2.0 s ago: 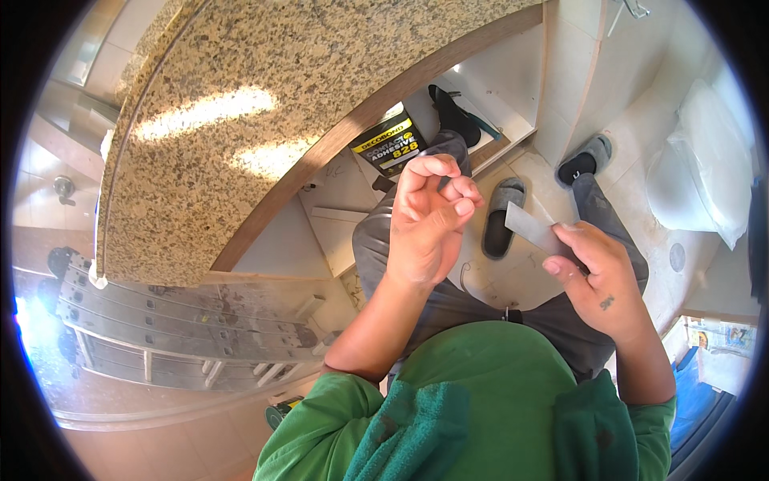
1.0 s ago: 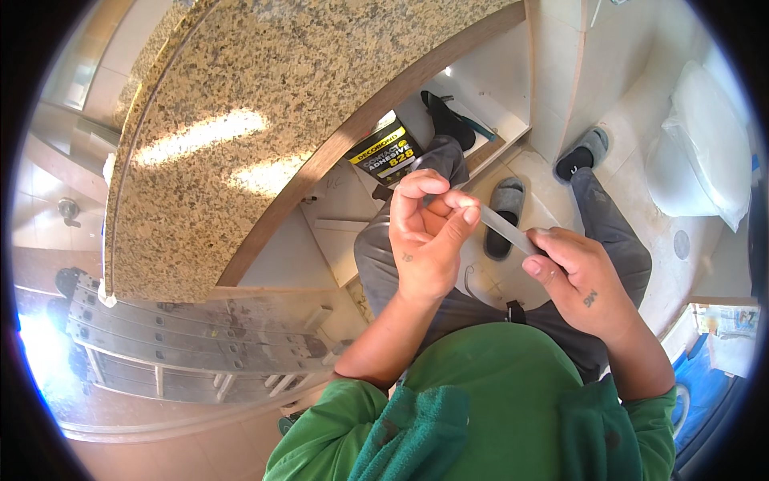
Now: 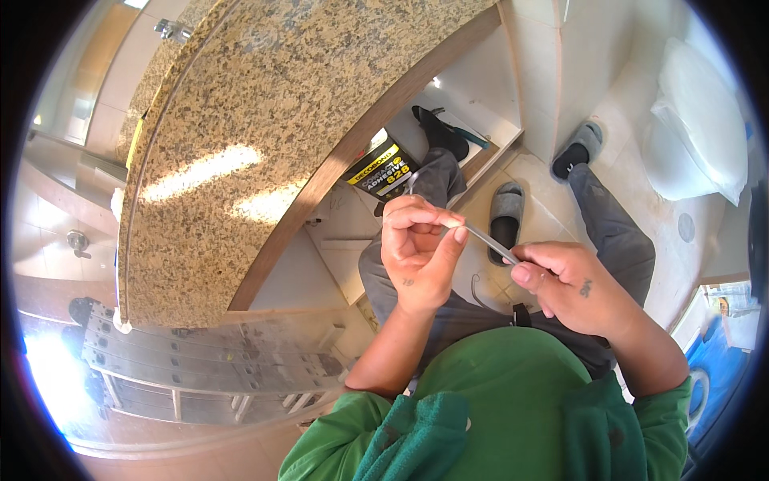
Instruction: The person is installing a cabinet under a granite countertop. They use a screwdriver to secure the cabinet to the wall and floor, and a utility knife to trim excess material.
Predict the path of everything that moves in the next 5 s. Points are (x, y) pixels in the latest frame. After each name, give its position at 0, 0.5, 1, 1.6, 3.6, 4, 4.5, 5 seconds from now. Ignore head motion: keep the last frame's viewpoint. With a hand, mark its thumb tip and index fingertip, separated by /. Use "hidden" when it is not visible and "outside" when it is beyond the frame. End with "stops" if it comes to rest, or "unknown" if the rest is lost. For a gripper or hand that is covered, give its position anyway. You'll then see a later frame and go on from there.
wood chisel with black and yellow handle: (505, 253) (508, 251) (516, 247) (519, 241) (517, 259) stops
left hand: (463, 233)/(431, 214) (463, 233)/(435, 214) (467, 233)/(443, 216) (474, 240)/(451, 219) (465, 241)/(425, 211) (467, 238)/(431, 210) (466, 237)/(434, 212) (466, 236)/(437, 216)
right hand: (516, 270)/(522, 277) (519, 267)/(539, 276) (525, 267)/(539, 260) (534, 263)/(537, 227) (529, 284)/(532, 256) (527, 277)/(531, 258) (525, 277)/(531, 260) (523, 272)/(526, 272)

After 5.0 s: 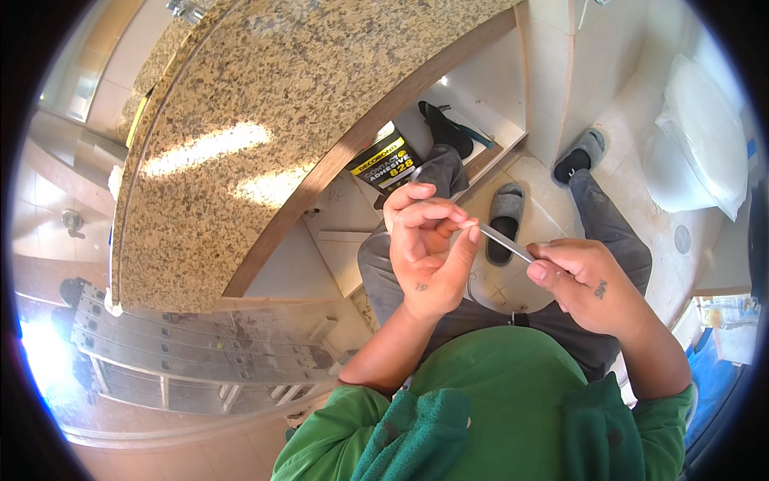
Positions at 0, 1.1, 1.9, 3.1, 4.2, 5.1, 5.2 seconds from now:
wood chisel with black and yellow handle: (520, 253) (529, 245) (550, 227) (571, 278) (551, 269) (530, 252) (529, 252)
left hand: (476, 229)/(449, 207) (476, 230)/(457, 202) (466, 244)/(446, 197) (492, 252)/(495, 237) (546, 209)/(543, 219) (505, 195)/(507, 197) (503, 199)/(503, 198)
right hand: (531, 267)/(532, 268) (541, 266)/(544, 242) (565, 250)/(566, 220) (573, 242)/(562, 255) (543, 248)/(538, 255) (528, 260)/(527, 271) (527, 261)/(526, 272)

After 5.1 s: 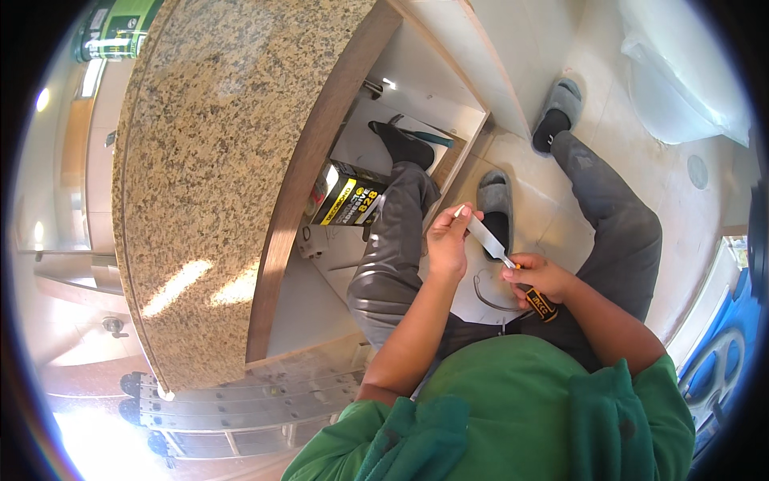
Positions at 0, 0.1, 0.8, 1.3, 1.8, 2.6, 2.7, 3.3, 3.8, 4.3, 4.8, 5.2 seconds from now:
wood chisel with black and yellow handle: (506, 261) (506, 261) (507, 262) (507, 263) (515, 245) (510, 251) (508, 254) (499, 255) (473, 204) (406, 166) (372, 150) (371, 147)
left hand: (463, 208)/(469, 207) (464, 211)/(466, 208) (456, 210)/(458, 216) (445, 208)/(455, 218) (459, 216)/(465, 214) (466, 205)/(472, 225) (463, 205)/(471, 223) (454, 195)/(466, 206) (445, 231)/(447, 223) (424, 207)/(397, 183) (386, 187)/(376, 179) (382, 182)/(373, 176)
right hand: (503, 272)/(508, 282) (503, 273)/(507, 282) (503, 274)/(507, 282) (502, 275)/(507, 281) (511, 257)/(512, 255) (504, 276)/(513, 258) (503, 280)/(509, 263) (500, 269)/(492, 271) (471, 212)/(458, 209) (400, 140)/(397, 137) (369, 106)/(361, 103) (370, 109)/(365, 98)

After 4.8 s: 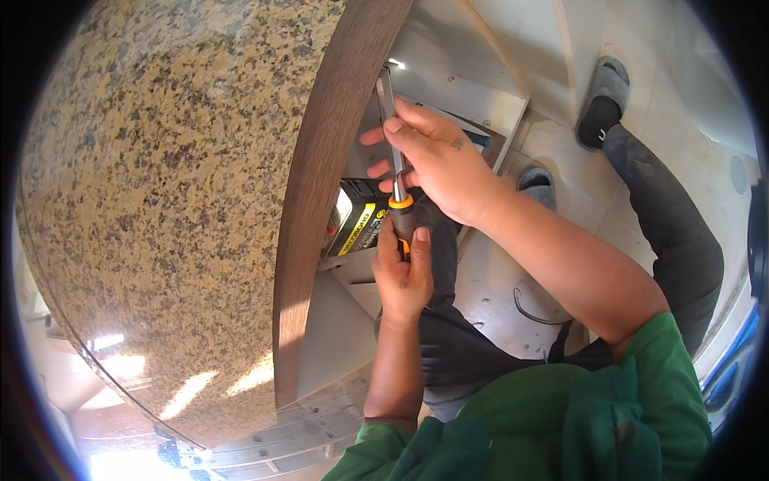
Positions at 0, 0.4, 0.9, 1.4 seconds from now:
left hand: (421, 228)/(405, 212) (416, 225)/(401, 210) (421, 214)/(393, 191) (414, 211)/(399, 191)

